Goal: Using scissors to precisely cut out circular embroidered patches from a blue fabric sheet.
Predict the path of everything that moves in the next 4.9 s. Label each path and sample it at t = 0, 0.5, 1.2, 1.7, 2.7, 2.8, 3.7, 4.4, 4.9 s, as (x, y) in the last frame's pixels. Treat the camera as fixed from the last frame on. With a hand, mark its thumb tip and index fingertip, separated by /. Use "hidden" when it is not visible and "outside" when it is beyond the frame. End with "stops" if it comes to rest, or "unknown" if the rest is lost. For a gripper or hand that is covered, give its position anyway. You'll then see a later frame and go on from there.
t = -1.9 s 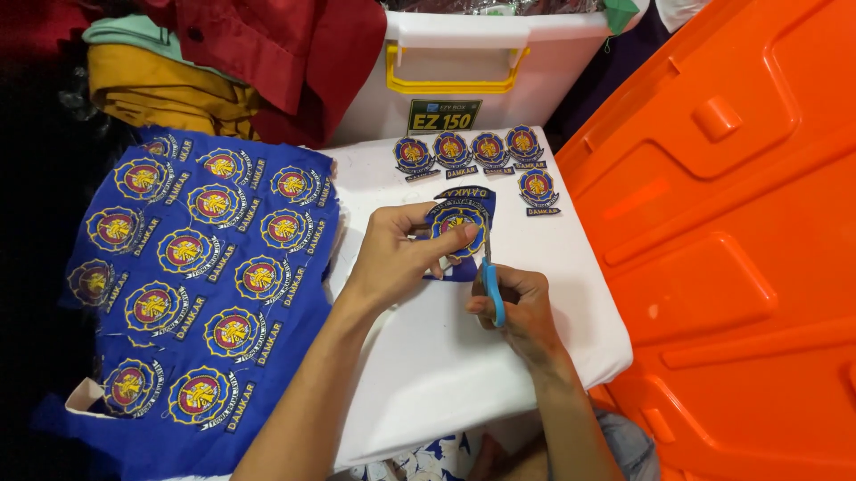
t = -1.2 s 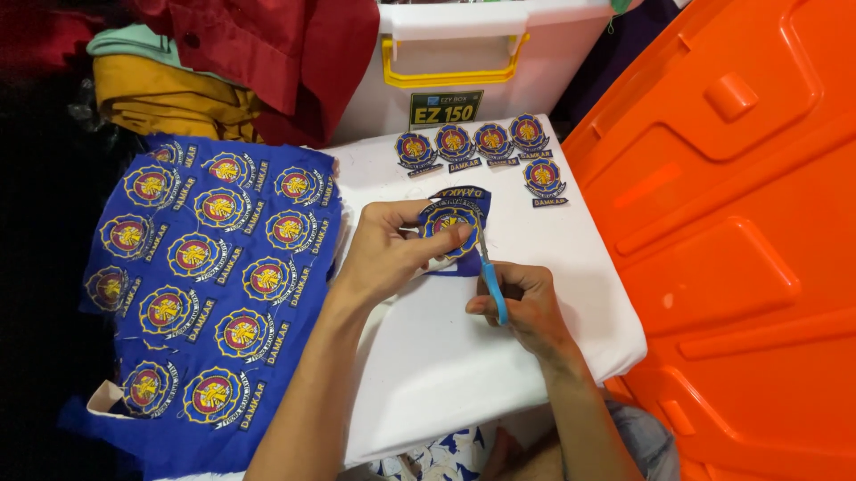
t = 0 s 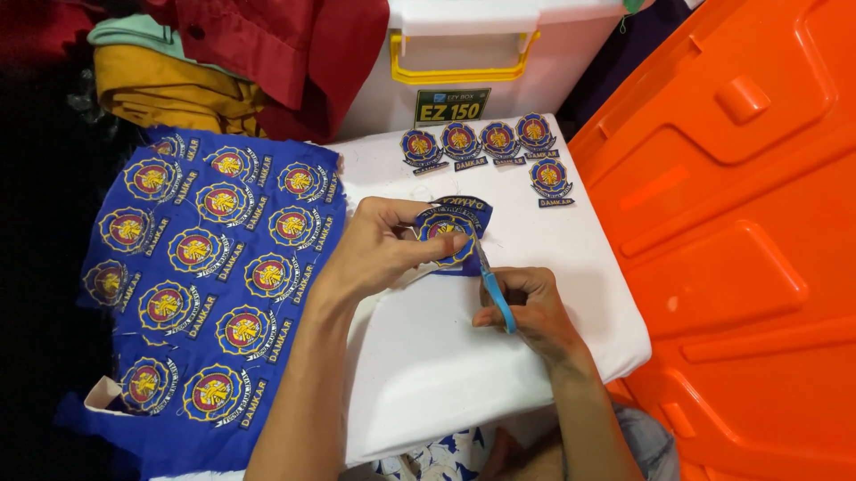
blue-handled scissors: (488, 278) (487, 278) (490, 279) (494, 278) (495, 279) (496, 277) (509, 281) (506, 283) (499, 282)
embroidered DAMKAR patch: (449, 234) (446, 233) (454, 237) (458, 237) (460, 236) (461, 234) (476, 243) (471, 247) (465, 245)
left hand: (466, 244)/(461, 234) (461, 246)/(455, 237) (469, 250)/(462, 243) (475, 251)/(469, 245) (465, 248)/(458, 241) (475, 245)/(467, 239) (492, 248)/(485, 237) (487, 256)/(487, 236) (484, 246)/(480, 226)
right hand: (470, 320)/(500, 320) (470, 321)/(500, 322) (477, 321)/(495, 315) (482, 319)/(495, 314) (486, 321)/(491, 316) (487, 320)/(490, 316) (521, 318)/(501, 325) (517, 326)/(499, 327) (497, 328)/(495, 323)

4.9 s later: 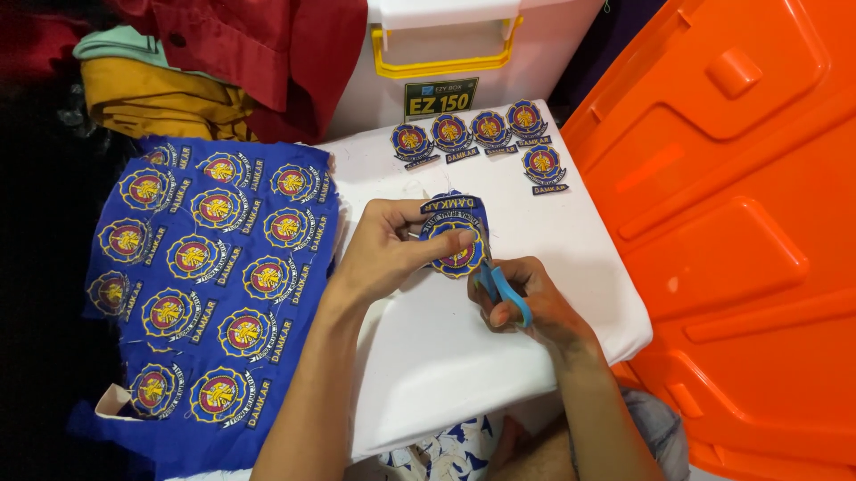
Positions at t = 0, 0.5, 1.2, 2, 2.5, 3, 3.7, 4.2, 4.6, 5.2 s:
embroidered DAMKAR patch: (455, 238) (451, 238) (466, 230) (470, 229) (455, 231) (453, 232) (460, 231) (469, 230) stops
left hand: (473, 238)/(469, 218) (469, 238)/(465, 219) (481, 225)/(479, 228) (482, 227)/(477, 225) (469, 232)/(462, 221) (468, 233)/(462, 221) (477, 233)/(472, 225) (485, 230)/(480, 225) (487, 230)/(480, 221) (482, 218)/(474, 215)
right hand: (491, 319)/(491, 314) (481, 317)/(488, 306) (486, 304)/(498, 304) (487, 299)/(496, 301) (480, 308)/(496, 306) (478, 310)/(498, 307) (493, 309)/(499, 310) (493, 307)/(502, 309) (491, 304)/(500, 305) (483, 293)/(495, 293)

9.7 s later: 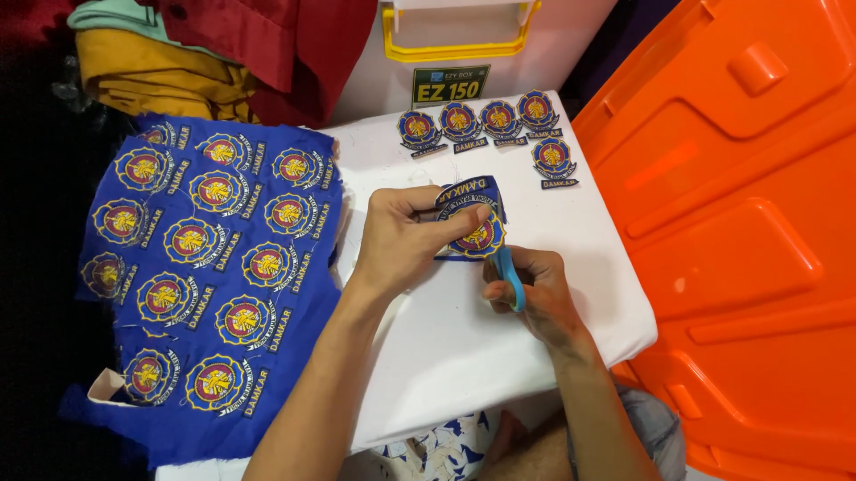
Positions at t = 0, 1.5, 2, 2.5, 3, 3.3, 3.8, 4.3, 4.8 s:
blue-handled scissors: (506, 262) (500, 260) (501, 262) (501, 263) (500, 261) (499, 262) (530, 257) (531, 189) (487, 138)
embroidered DAMKAR patch: (471, 218) (469, 217) (468, 222) (468, 223) (465, 223) (462, 218) (410, 183) (386, 166) (359, 140)
left hand: (492, 214)/(482, 215) (484, 207)/(478, 204) (481, 213)/(474, 208) (481, 215)/(472, 208) (479, 215)/(470, 208) (475, 205)/(468, 198) (420, 169)/(426, 160) (410, 168)/(404, 148) (378, 146)/(360, 116)
right hand: (481, 286)/(501, 286) (475, 284)/(493, 288) (478, 291)/(492, 290) (478, 289)/(494, 289) (476, 289)/(494, 290) (485, 299)/(496, 296) (505, 288)/(533, 291) (509, 225)/(541, 212) (460, 181)/(477, 172)

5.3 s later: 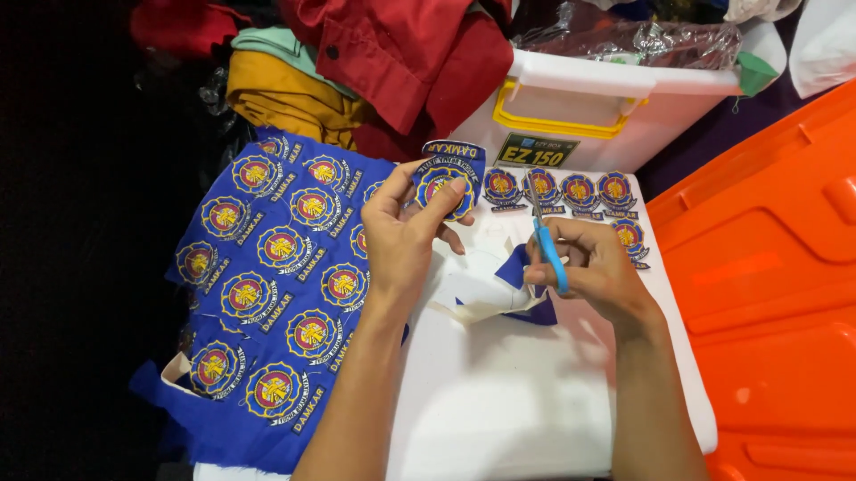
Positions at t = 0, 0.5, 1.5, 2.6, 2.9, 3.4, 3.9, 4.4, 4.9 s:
blue-handled scissors: (543, 238) (519, 249) stops
embroidered DAMKAR patch: (448, 180) (461, 189) (470, 196) stops
left hand: (462, 182)/(448, 162) (477, 192)/(459, 169) (485, 199)/(467, 174) stops
right hand: (520, 273)/(535, 266) (506, 287)/(521, 281) (501, 286)/(519, 282) (503, 283)/(517, 281) (504, 282)/(518, 282) (505, 279)/(521, 283) (505, 284)/(516, 281) (505, 281)/(517, 280) (505, 280)/(523, 281)

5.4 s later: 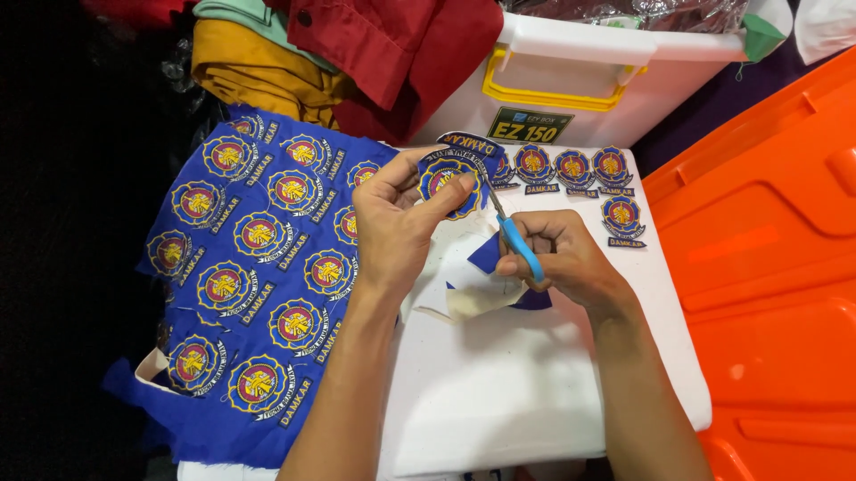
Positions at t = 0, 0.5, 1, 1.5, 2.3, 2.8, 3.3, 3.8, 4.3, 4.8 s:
blue-handled scissors: (508, 230) (508, 228) (521, 234) (577, 176) (564, 192) (588, 181) (607, 194) (561, 199) (521, 234) (519, 234)
embroidered DAMKAR patch: (456, 175) (456, 175) (448, 173) (496, 210) (490, 220) (493, 220) (473, 200) (476, 194) (473, 196) (477, 201)
left hand: (471, 179)/(453, 152) (471, 178)/(452, 149) (463, 171)/(446, 152) (507, 205)/(487, 195) (511, 202)/(505, 195) (509, 197)/(505, 185) (489, 179)/(484, 167) (484, 179)/(474, 159) (485, 182)/(470, 159) (493, 187)/(475, 162)
right hand: (495, 264)/(522, 266) (495, 264)/(521, 266) (513, 273)/(519, 266) (531, 200)/(555, 197) (520, 207)/(551, 205) (531, 208)/(556, 204) (551, 226)/(575, 219) (525, 228)/(551, 227) (497, 272)/(509, 261) (497, 270)/(514, 261)

